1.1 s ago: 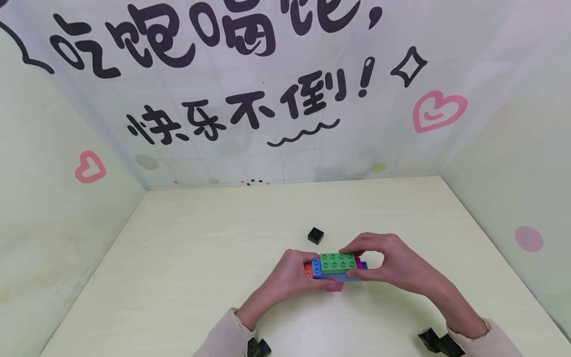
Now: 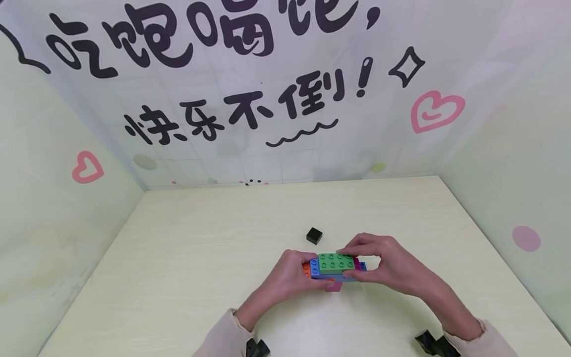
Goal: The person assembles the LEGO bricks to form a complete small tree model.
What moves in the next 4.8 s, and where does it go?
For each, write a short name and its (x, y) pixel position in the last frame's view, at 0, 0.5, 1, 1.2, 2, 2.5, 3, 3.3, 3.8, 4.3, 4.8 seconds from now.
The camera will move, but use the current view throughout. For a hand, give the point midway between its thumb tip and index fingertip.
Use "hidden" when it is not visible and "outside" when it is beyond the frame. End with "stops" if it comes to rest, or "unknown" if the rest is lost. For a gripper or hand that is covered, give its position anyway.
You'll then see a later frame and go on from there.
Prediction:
left hand: (330, 280) (333, 268) (331, 265) (331, 265) (331, 266) (331, 266) (331, 267) (332, 267) (327, 261) (313, 230) (319, 236)

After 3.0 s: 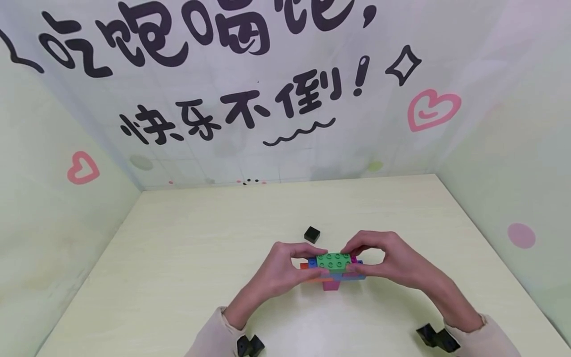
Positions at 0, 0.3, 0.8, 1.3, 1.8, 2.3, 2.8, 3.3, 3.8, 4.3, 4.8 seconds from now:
small black LEGO brick: (311, 234) (311, 234) (311, 234) (311, 234) (315, 236) (315, 235) (323, 236) (337, 257) stops
left hand: (328, 266) (329, 266) (325, 260) (311, 230) (316, 235) (316, 234) (322, 234) (338, 257) (339, 260) (340, 260) (330, 259)

